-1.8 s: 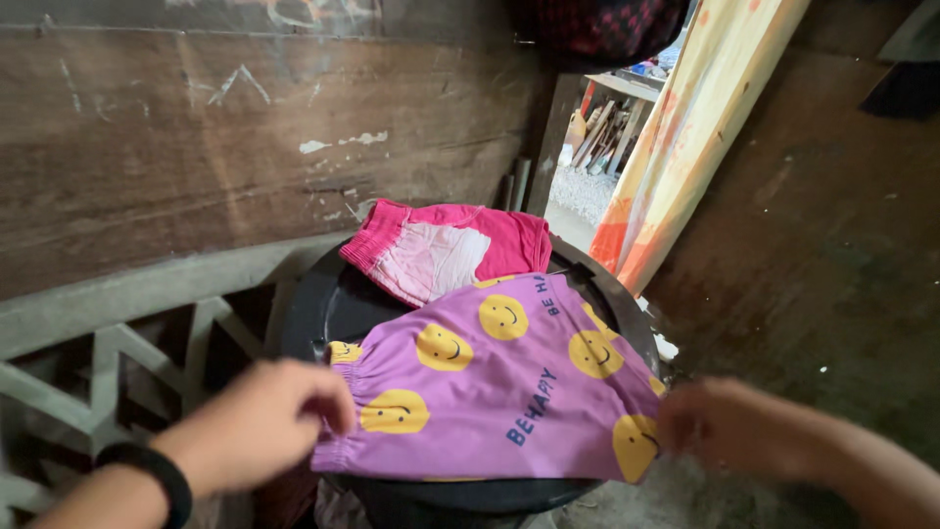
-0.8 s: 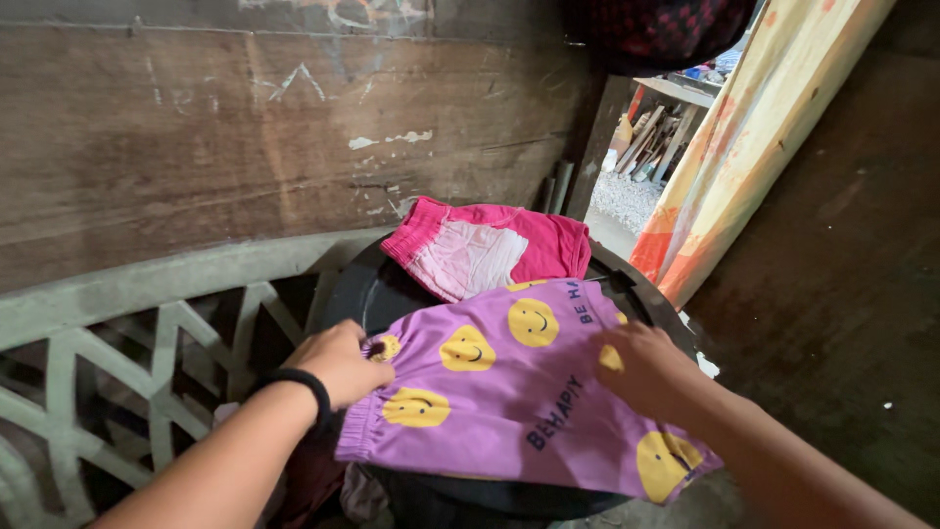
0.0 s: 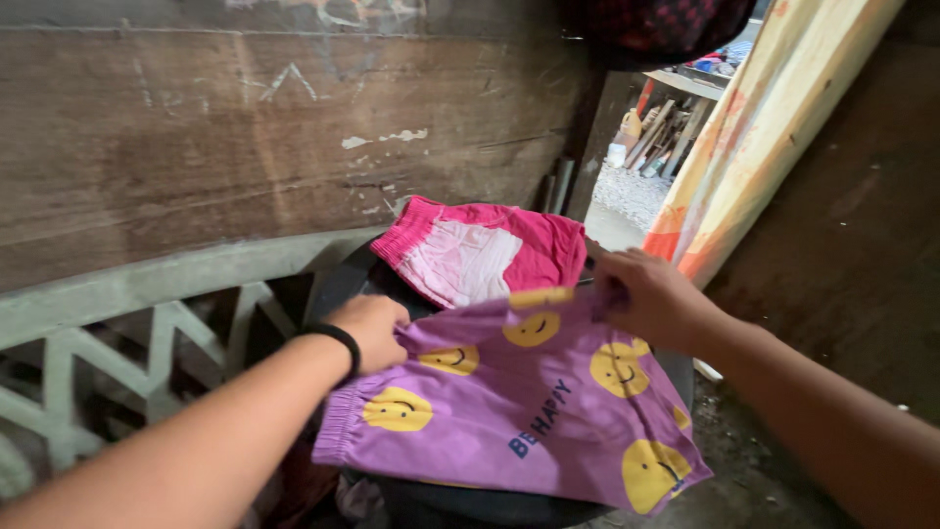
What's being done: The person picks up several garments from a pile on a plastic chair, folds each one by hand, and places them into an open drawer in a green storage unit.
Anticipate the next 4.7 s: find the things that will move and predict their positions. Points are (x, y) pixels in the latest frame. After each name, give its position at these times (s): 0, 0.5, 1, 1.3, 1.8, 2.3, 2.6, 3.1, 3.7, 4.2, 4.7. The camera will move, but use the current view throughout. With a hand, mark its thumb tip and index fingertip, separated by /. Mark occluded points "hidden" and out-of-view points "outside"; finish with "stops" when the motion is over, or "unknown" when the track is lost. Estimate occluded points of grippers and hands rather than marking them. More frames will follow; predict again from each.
purple smiley-print shorts: (514, 400) (520, 418) (516, 398) (501, 405) (467, 378) (439, 404) (447, 413) (617, 245) (640, 293) (626, 295) (562, 346)
pink drawstring shorts: (482, 253) (482, 253) (482, 253) (482, 253) (482, 253) (482, 253) (482, 253) (482, 253) (524, 251) (472, 227) (429, 221)
left hand: (398, 353)/(404, 326) (446, 345)/(447, 305) (604, 494)/(589, 416) (457, 325)/(508, 356) (459, 339)/(455, 318) (412, 366)/(414, 301) (404, 389)/(373, 335) (574, 267)/(600, 218) (467, 234)/(466, 216) (380, 157)/(385, 158) (464, 214)/(504, 212)
right hand: (604, 315)/(610, 298) (667, 368)/(654, 353) (627, 348)/(638, 328) (525, 296)/(532, 286) (519, 336)/(511, 313) (450, 402)/(461, 333) (478, 410)/(498, 337) (666, 245)/(596, 262) (624, 349)/(609, 297) (601, 352)/(576, 323) (530, 254)/(502, 166)

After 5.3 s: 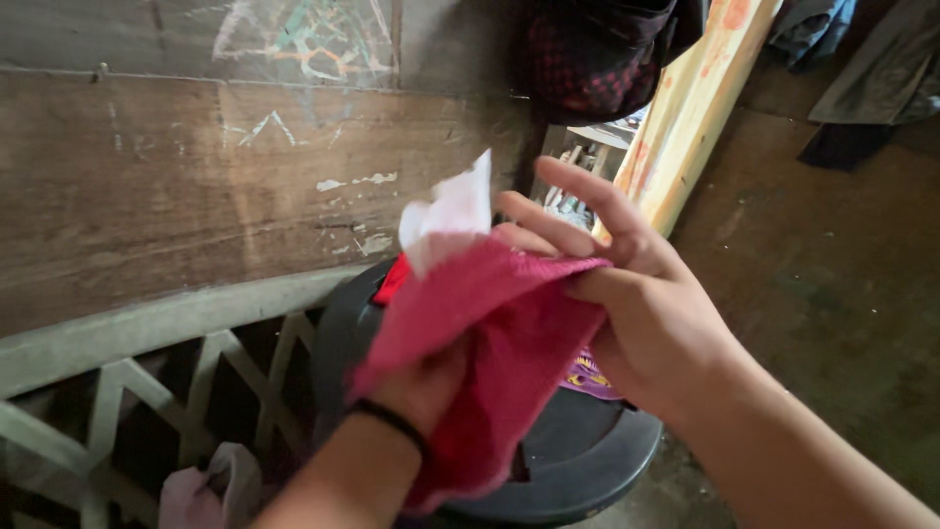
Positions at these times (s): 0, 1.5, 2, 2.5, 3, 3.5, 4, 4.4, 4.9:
pink drawstring shorts: (485, 345) (528, 363) (515, 345) (538, 345) (574, 310) (472, 296) (532, 318) (568, 397) (534, 388)
left hand: (431, 277)/(457, 258) (405, 325)/(406, 305) (406, 272)/(457, 261) (421, 201)/(525, 215) (468, 196)/(580, 226) (392, 207)/(463, 223) (384, 214)/(392, 230) (418, 238)/(391, 215) (422, 340)/(471, 299)
right hand: (550, 279)/(535, 175) (591, 227)/(556, 249) (644, 310)/(623, 315) (524, 338)/(495, 329) (530, 283)/(495, 284) (552, 270)/(515, 276) (725, 222)/(710, 204) (694, 337)/(689, 314) (592, 413)/(558, 394)

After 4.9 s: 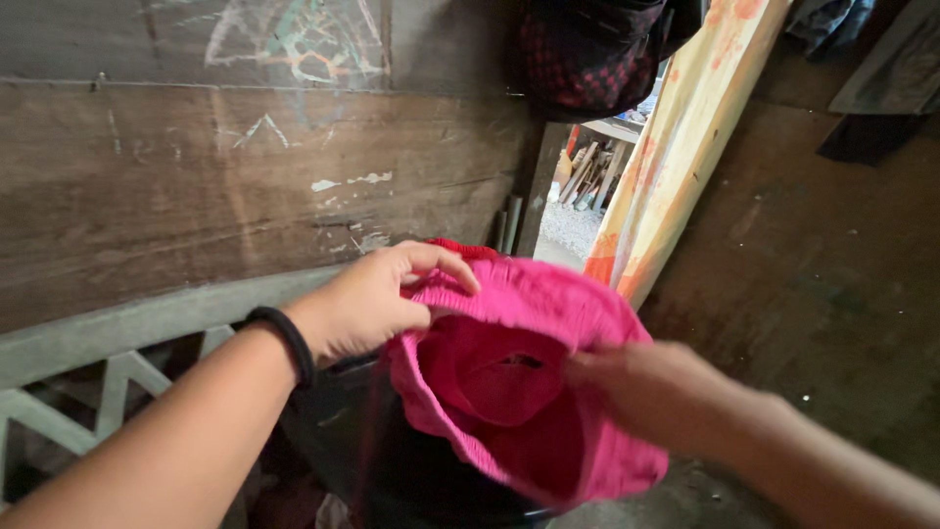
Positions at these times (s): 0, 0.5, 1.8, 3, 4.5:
pink drawstring shorts: (521, 375) (540, 391) outside outside (482, 409)
left hand: (422, 329)/(469, 290) (430, 334)/(483, 286) outside (451, 258)/(450, 270) (364, 394)/(349, 380)
right hand: (590, 404)/(558, 384) (656, 358)/(663, 348) outside/(665, 504) (558, 316)/(546, 213) (491, 371)/(472, 356)

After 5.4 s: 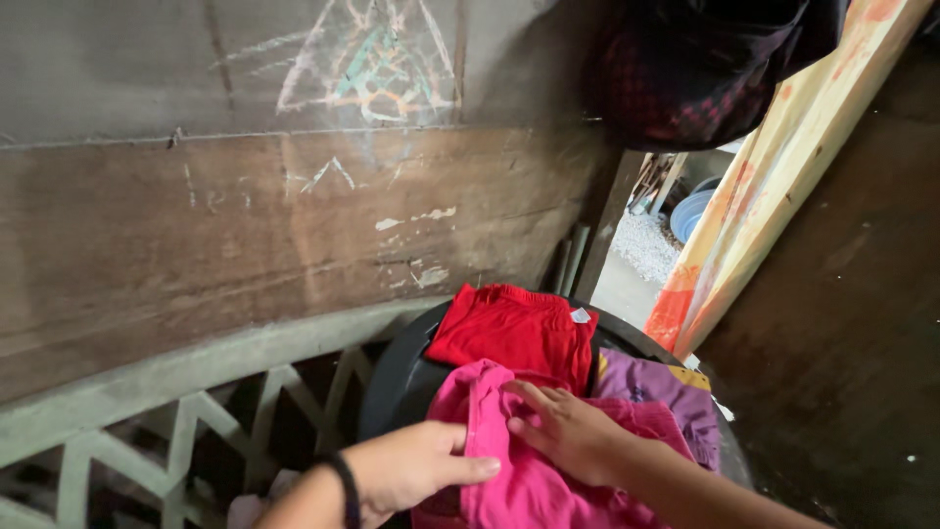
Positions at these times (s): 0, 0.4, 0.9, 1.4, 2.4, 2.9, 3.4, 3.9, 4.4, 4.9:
pink drawstring shorts: (536, 463) (539, 457) (559, 442) (553, 447) (532, 451) (527, 457) (533, 456) (538, 459) (535, 455) (521, 449)
left hand: (494, 468)/(508, 470) outside/(456, 525) (447, 375)/(473, 413) (458, 394)/(443, 396) (471, 365)/(462, 356) (444, 337)/(435, 354) (499, 388)/(483, 358) (463, 355)/(464, 346) (477, 382)/(478, 372) (448, 348)/(451, 337)
right hand: (513, 428)/(507, 388) (509, 439)/(506, 379) (491, 506)/(443, 447) (501, 522)/(464, 495) (607, 477)/(586, 417) (603, 460)/(584, 410) (597, 457)/(581, 410) (596, 458)/(581, 410) (597, 456)/(581, 409) (592, 452)/(577, 402)

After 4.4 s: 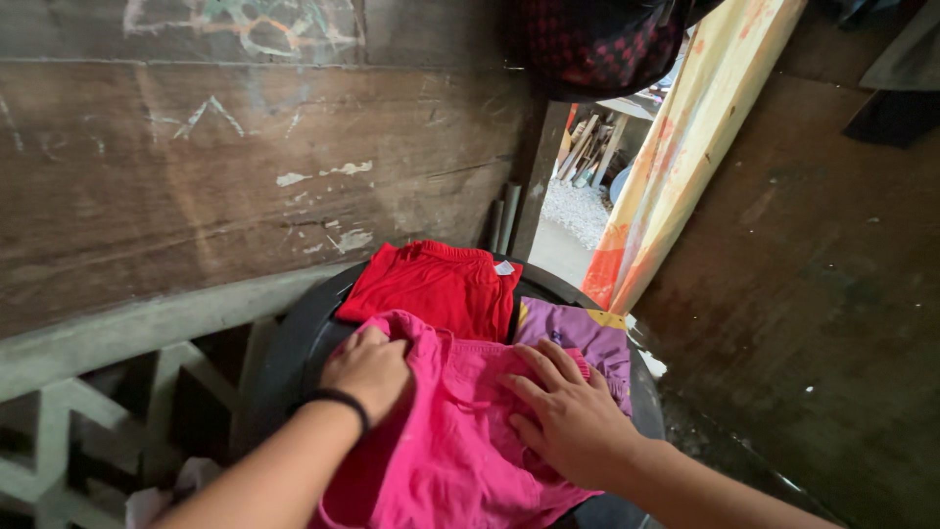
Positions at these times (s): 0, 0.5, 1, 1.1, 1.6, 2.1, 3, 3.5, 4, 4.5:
purple smiley-print shorts: (579, 335) (579, 335) (579, 335) (579, 335) (579, 335) (579, 335) (579, 335) (579, 335) (579, 335) (540, 313)
pink drawstring shorts: (455, 429) (443, 427) (426, 434) (427, 434) (418, 427) (432, 452) outside outside outside outside
left hand: (397, 360)/(400, 349) (365, 326)/(370, 315) (352, 337)/(339, 308) (353, 345)/(338, 312) (294, 307)/(291, 306) (287, 288)/(279, 273) (335, 457)/(369, 429) (274, 517)/(164, 462) (376, 459)/(353, 388) (305, 326)/(365, 356)
right hand: (514, 425)/(500, 378) (508, 421)/(495, 372) (504, 420)/(489, 370) (504, 419)/(491, 371) (502, 418)/(484, 368) (517, 380)/(504, 353) (451, 310)/(432, 337) (345, 355)/(330, 332) (556, 340)/(557, 312) (547, 263)/(519, 249)

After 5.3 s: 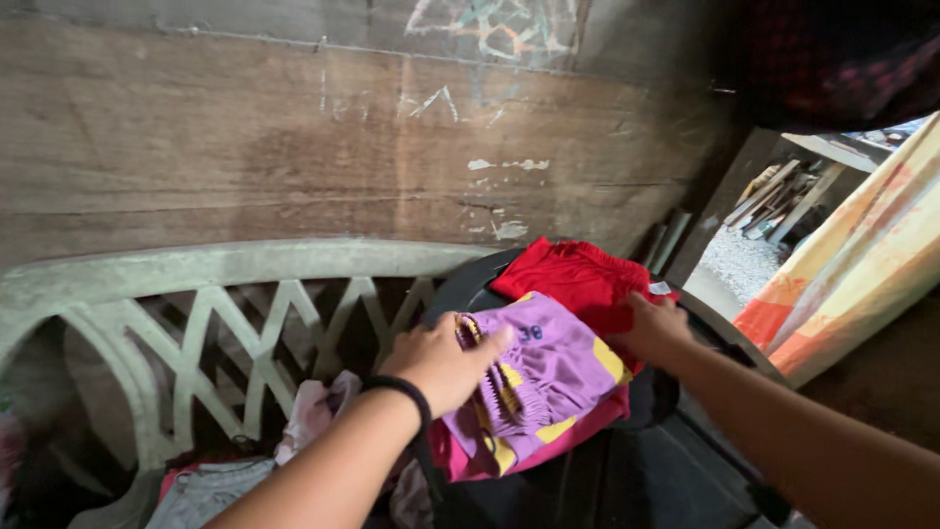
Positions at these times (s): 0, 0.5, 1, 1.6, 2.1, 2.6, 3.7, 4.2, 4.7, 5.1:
purple smiley-print shorts: (532, 379) (544, 398) (580, 335) (597, 287) stops
pink drawstring shorts: (566, 438) (606, 445) (550, 398) (601, 332) (644, 308) stops
red shorts with white tag: (585, 285) (694, 254) (853, 271) outside (781, 500) outside outside outside (584, 475) outside
left hand: (503, 338)/(456, 330) (519, 400)/(470, 343) (561, 318)/(581, 236) (621, 255)/(626, 215) (664, 341)/(653, 357) (709, 448)/(717, 429) (660, 320)/(706, 322) (567, 315)/(615, 318) (468, 257)/(509, 241) (602, 414)/(628, 428)
right hand: (613, 333)/(626, 308) (791, 209)/(788, 190) outside outside outside (720, 431)/(703, 448) outside (681, 460)/(658, 444) (657, 481)/(624, 441) (627, 450)/(609, 409)

